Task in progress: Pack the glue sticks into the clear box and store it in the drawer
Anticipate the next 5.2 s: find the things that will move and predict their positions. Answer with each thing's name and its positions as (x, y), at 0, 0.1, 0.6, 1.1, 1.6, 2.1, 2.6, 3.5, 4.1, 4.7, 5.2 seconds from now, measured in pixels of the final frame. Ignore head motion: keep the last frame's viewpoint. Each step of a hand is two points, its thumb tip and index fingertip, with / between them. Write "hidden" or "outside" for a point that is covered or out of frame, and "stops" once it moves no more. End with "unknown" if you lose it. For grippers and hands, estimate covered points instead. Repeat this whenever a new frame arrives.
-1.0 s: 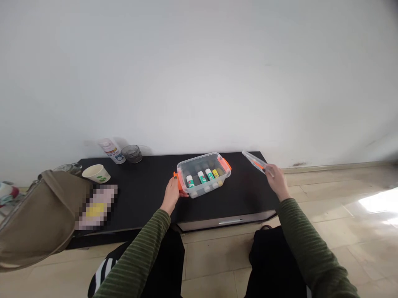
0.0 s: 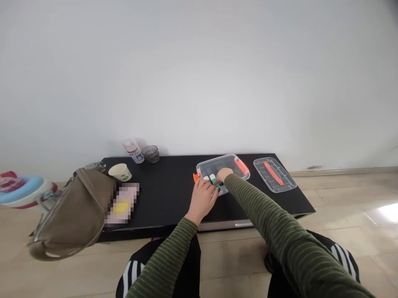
yellow glue stick: hidden hidden hidden (217, 164) hidden hidden hidden (247, 189) (249, 185) stops
green and white glue stick: (206, 180) (206, 180) (206, 180) (206, 180) (206, 180) (206, 180) (206, 180) (206, 180) (207, 182) (211, 167) (241, 190)
green and white glue stick: (215, 182) (214, 182) (218, 180) (223, 170) (242, 200) (251, 203) (259, 192) (252, 183) (256, 184) stops
green and white glue stick: (223, 176) (222, 176) (219, 174) (223, 162) (241, 193) (251, 195) (263, 188) (255, 178) (257, 181) stops
small yellow cap: hidden hidden hidden (214, 164) hidden hidden hidden hidden hidden (240, 186) (240, 186)
small white cap: (206, 177) (206, 177) (206, 177) (206, 177) (206, 177) (206, 177) (206, 177) (206, 177) (205, 176) (206, 165) (234, 188)
left hand: (218, 190)/(218, 191) (218, 191)/(219, 191) (218, 191)/(217, 195) (214, 183)/(216, 183) (239, 195)/(237, 187) (246, 189)/(246, 192) (239, 186)/(239, 189) (248, 201)/(243, 184) (238, 215)/(237, 196) (221, 201)/(222, 188) (233, 188)/(234, 183)

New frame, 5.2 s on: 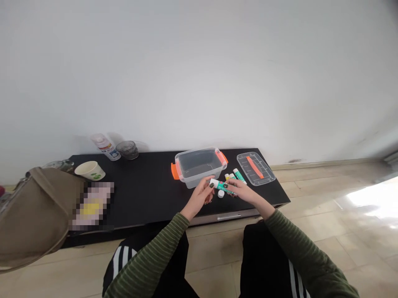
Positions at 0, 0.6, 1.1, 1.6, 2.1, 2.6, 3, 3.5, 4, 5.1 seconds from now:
yellow glue stick: (228, 177) (228, 177) (228, 177) (228, 177) (228, 177) (230, 180) (228, 180) (230, 171) (232, 174) (236, 173)
green and white glue stick: (221, 185) (246, 171) (241, 175) (245, 172) stops
small yellow cap: (220, 181) (220, 181) (220, 181) (220, 181) (220, 181) (220, 177) (219, 179) (219, 172) (225, 166) (233, 170)
left hand: (212, 183)/(214, 179) (216, 192)/(214, 190) (218, 195)/(216, 186) (219, 209)/(220, 201) (198, 172)/(203, 198) (220, 182)/(221, 184) (214, 180)/(223, 178) (217, 177)/(219, 173) (222, 171)/(222, 168) (217, 187)/(219, 183)
right hand: (224, 185)/(225, 189) (248, 175)/(247, 173) (245, 180)/(243, 176) (232, 208)/(226, 207) (242, 171)/(240, 194) (232, 181)/(233, 184) (228, 185)/(231, 184) (229, 178)/(232, 179) (230, 185)/(231, 183) (230, 184)/(234, 183)

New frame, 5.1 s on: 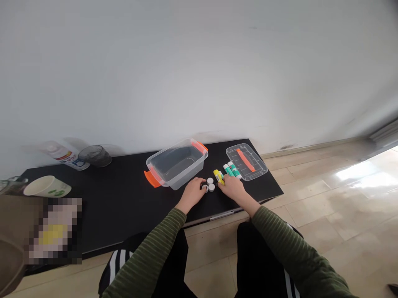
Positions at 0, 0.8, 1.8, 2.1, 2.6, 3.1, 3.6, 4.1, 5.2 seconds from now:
green and white glue stick: hidden (224, 175) (211, 186) (215, 183) (223, 177) (228, 176) (225, 179) stops
green and white glue stick: (229, 171) (229, 171) (229, 171) (229, 171) (229, 171) (229, 171) (229, 171) (228, 172) (220, 178)
small white cap: (205, 188) (204, 188) (203, 177) (204, 177) (213, 172) (223, 172) (220, 173) stops
left hand: (205, 187)/(207, 182) (205, 192)/(207, 188) (202, 177)/(203, 172) (205, 178)/(206, 173) (209, 178)/(209, 168) (206, 188)/(215, 182) (204, 186)/(209, 181) (203, 179)/(206, 173) (207, 173)/(208, 168)
right hand: (219, 183)/(224, 181) (225, 181)/(227, 175) (215, 188)/(214, 181) (215, 190)/(214, 183) (221, 182)/(221, 180) (226, 181)/(229, 179) (232, 174)/(233, 173) (229, 175)/(232, 175) (222, 182)/(219, 175)

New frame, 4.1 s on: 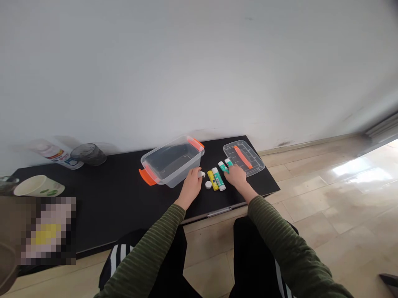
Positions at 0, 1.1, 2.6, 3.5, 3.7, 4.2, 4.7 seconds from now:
green and white glue stick: (229, 164) (229, 164) (230, 165) (214, 173) (211, 175) (212, 178) (204, 181)
green and white glue stick: (225, 169) (215, 175) (219, 174) stops
small white cap: (202, 174) (204, 172) (219, 169) hidden hidden hidden hidden
small white cap: (208, 185) (208, 185) (207, 186) (199, 168) (195, 170) (198, 173) (195, 175)
left hand: (200, 177)/(203, 170) (203, 171)/(204, 166) (206, 188)/(208, 185) (199, 169)/(199, 170) (198, 169)/(197, 170) (201, 174)/(200, 172) (177, 164)/(172, 155)
right hand: (226, 172)/(229, 172) (218, 180)/(215, 172) (232, 169)/(233, 166) (217, 180)/(216, 174) (217, 181)/(215, 173) (216, 183)/(214, 174) (210, 185)/(210, 189)

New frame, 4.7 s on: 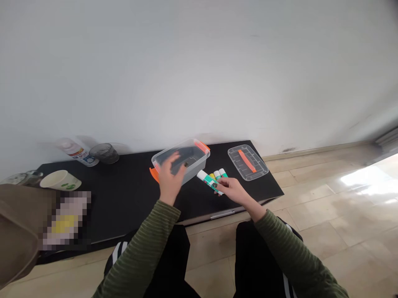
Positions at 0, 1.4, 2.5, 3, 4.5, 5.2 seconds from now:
clear plastic box with orange latches: (182, 164) (181, 187) (185, 187) stops
green and white glue stick: (210, 181) (171, 209) (176, 208) stops
green and white glue stick: (218, 175) (218, 175) (218, 175) (218, 175) (225, 167) (174, 201)
green and white glue stick: (224, 175) (224, 175) (224, 166) (170, 198) (185, 188) (185, 188)
left hand: (186, 164)/(181, 156) (157, 198)/(151, 188) (158, 198)/(151, 188) (158, 198)/(151, 188) (160, 197)/(153, 187) (162, 197)/(155, 187)
right hand: (215, 186)/(215, 189) (167, 204)/(169, 200) (226, 173)/(228, 169) (179, 201)/(183, 194) (224, 176)/(227, 171) (173, 193)/(178, 184)

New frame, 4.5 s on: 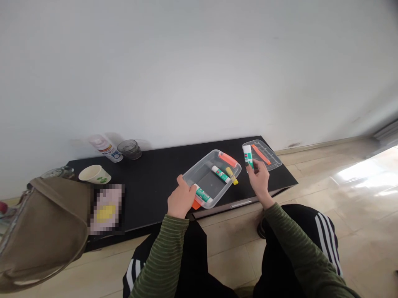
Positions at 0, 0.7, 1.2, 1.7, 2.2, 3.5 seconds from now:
yellow glue stick: (231, 175) (231, 175) (231, 175) (232, 174) (238, 173) (222, 180)
green and white glue stick: (249, 157) (206, 188) (210, 188) stops
small yellow cap: (228, 170) (228, 170) (228, 170) (229, 170) (234, 169) (213, 176)
left hand: (192, 186)/(182, 177) (193, 185)/(183, 178) (193, 185)/(184, 178) (193, 185)/(184, 178) (193, 185)/(184, 178) (198, 183)/(190, 174)
right hand: (248, 165)/(248, 162) (201, 182)/(203, 175) (241, 162)/(239, 158) (235, 176)/(237, 176) (240, 176)/(241, 175) (258, 166)/(260, 162)

